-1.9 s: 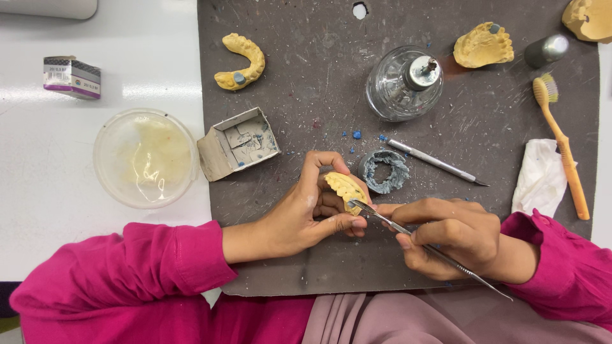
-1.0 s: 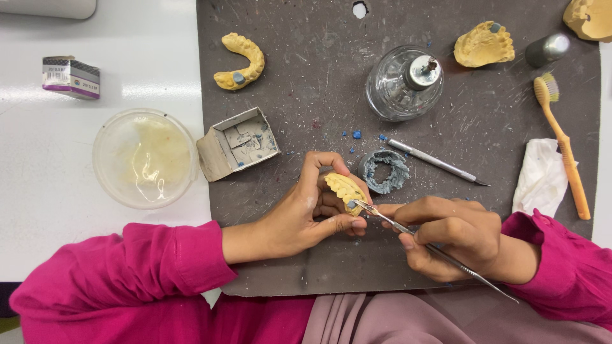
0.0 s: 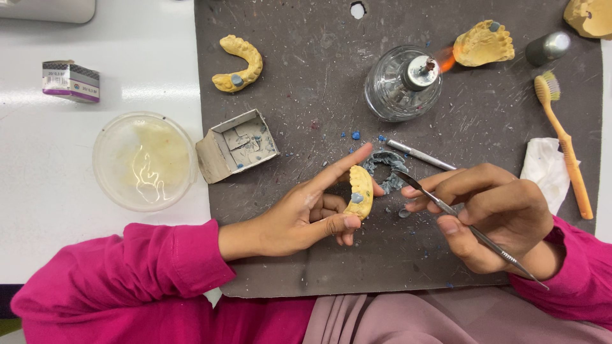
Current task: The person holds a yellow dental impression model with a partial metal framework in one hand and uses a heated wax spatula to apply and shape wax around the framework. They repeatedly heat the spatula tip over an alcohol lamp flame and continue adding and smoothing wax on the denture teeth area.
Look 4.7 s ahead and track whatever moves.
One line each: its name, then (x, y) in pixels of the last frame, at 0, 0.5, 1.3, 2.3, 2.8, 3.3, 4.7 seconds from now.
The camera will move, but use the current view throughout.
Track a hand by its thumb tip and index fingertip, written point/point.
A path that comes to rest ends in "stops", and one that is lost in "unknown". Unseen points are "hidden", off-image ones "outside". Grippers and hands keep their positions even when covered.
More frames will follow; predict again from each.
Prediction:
yellow dental model with blue wax tooth: (360, 193) (350, 210) (349, 205) (357, 192) (353, 189) (349, 191) (354, 192)
double-ended metal wax spatula: (471, 228) (468, 234) (451, 229) (503, 133) (495, 125) (496, 125) (463, 97)
blue-gray ring of wax: (385, 172) (385, 172) (385, 172) (385, 172) (385, 172) (385, 172) (378, 162)
left hand: (355, 222)/(365, 148) (347, 227)/(381, 179) (347, 220)/(366, 176) (350, 218)/(368, 172) (346, 209)/(362, 173) (341, 203)/(356, 181) (346, 207)/(366, 177)
right hand: (447, 211)/(468, 203) (432, 219)/(453, 207) (424, 219)/(444, 204) (494, 122)/(518, 114) (483, 112)/(510, 107) (481, 117)/(509, 109) (463, 94)/(456, 100)

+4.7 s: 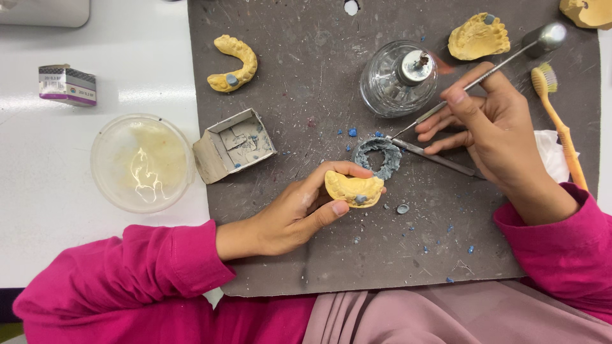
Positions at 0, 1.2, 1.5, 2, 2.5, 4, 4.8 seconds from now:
double-ended metal wax spatula: (461, 92) (458, 96) (456, 96) (485, 100) (526, 72) (490, 184) (489, 210)
right hand: (460, 89)/(454, 95) (451, 88)/(449, 99) (454, 84)/(448, 101) (502, 81)/(494, 102) (554, 74)/(534, 88) (464, 189)/(457, 174) (465, 213)/(465, 190)

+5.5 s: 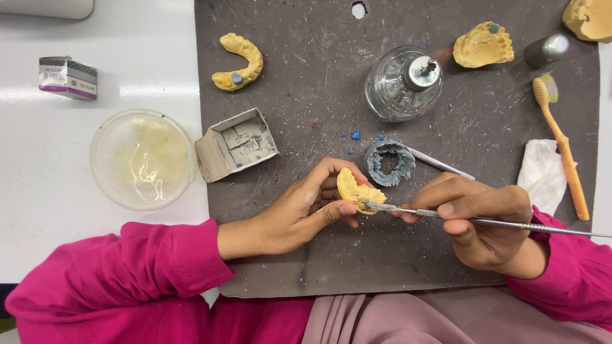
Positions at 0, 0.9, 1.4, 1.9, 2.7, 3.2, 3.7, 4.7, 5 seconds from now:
yellow dental model with blue wax tooth: (359, 193) (358, 193) (358, 192) (357, 191) (358, 192) (358, 200) stops
double-ended metal wax spatula: (488, 222) (488, 218) (488, 218) (490, 217) (504, 208) (524, 120) (523, 122) (584, 101) (564, 94)
left hand: (352, 205)/(361, 181) (351, 203)/(361, 180) (350, 202)/(361, 180) (348, 201)/(359, 179) (348, 204)/(357, 181) (347, 219)/(349, 193) (348, 227)/(338, 197) (353, 237)/(373, 183) (354, 235)/(371, 179)
right hand: (455, 228)/(443, 208) (460, 223)/(450, 202) (457, 222)/(451, 203) (465, 217)/(467, 196) (478, 210)/(483, 189) (470, 193)/(499, 169) (506, 116)/(520, 108) (591, 120)/(565, 120) (586, 112)/(551, 108)

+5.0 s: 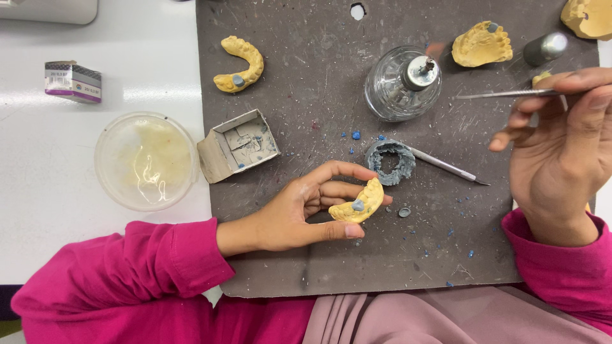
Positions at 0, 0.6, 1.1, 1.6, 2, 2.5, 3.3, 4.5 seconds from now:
yellow dental model with blue wax tooth: (359, 204) (355, 195) (347, 188) (348, 188) (348, 187) (348, 185) (351, 189) (359, 201)
double-ended metal wax spatula: (564, 92) (550, 81) (547, 80) (548, 81) (550, 80) (551, 80) (561, 117) (490, 269)
left hand: (356, 235)/(372, 179) (355, 216)/(378, 173) (346, 205)/(369, 173) (344, 198)/(365, 181) (343, 197)/(363, 180) (344, 195)/(363, 178) (353, 204)/(371, 183) (359, 217)/(376, 201)
right hand: (587, 110)/(552, 107) (556, 93)/(530, 84) (538, 92)/(528, 81) (543, 91)/(530, 82) (545, 91)/(531, 83) (545, 91)/(533, 83) (556, 119)/(545, 111) (454, 265)/(411, 221)

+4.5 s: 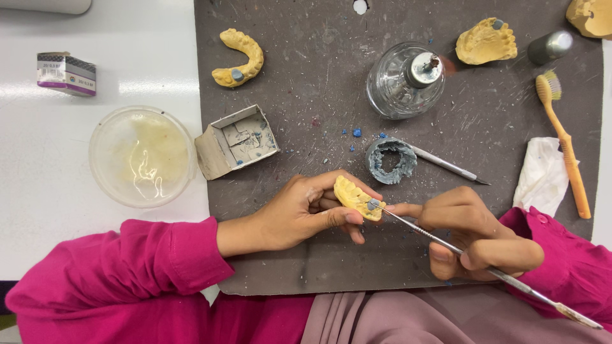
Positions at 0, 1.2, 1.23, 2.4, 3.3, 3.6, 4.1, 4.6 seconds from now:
right hand: (452, 264)/(410, 220) (440, 249)/(433, 229) (435, 247)/(435, 233) (455, 255)/(425, 233) (441, 240)/(442, 232) (433, 248)/(451, 248) (435, 240)/(459, 249) (434, 239)/(465, 248)

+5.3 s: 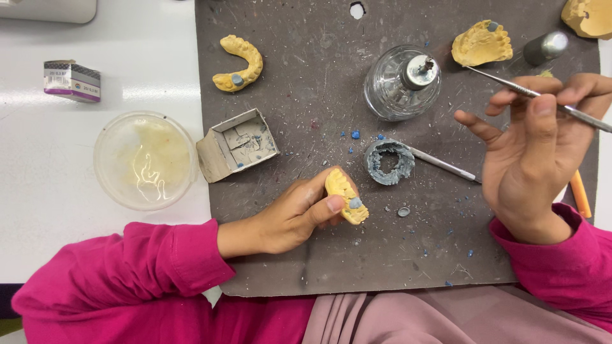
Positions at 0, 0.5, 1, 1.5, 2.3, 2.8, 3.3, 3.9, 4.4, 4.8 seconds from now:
yellow dental model with blue wax tooth: (346, 198) (343, 203) (341, 199) (348, 191) (353, 204) (358, 211) (361, 227) stops
double-ended metal wax spatula: (547, 100) (530, 98) (523, 98) (523, 97) (529, 98) (506, 177) (494, 252) (490, 261) stops
left hand: (340, 199)/(351, 202) (332, 194)/(352, 188) (357, 235)/(366, 161) (357, 226)/(374, 157) (337, 205)/(376, 197) (358, 231)/(380, 199) (357, 254)/(391, 205) stops
right hand: (540, 108)/(550, 106) (513, 102)/(531, 98) (506, 104)/(524, 96) (508, 102)/(525, 96) (517, 104)/(518, 91) (462, 170)/(491, 156) (433, 244)/(463, 228) (421, 251)/(447, 243) stops

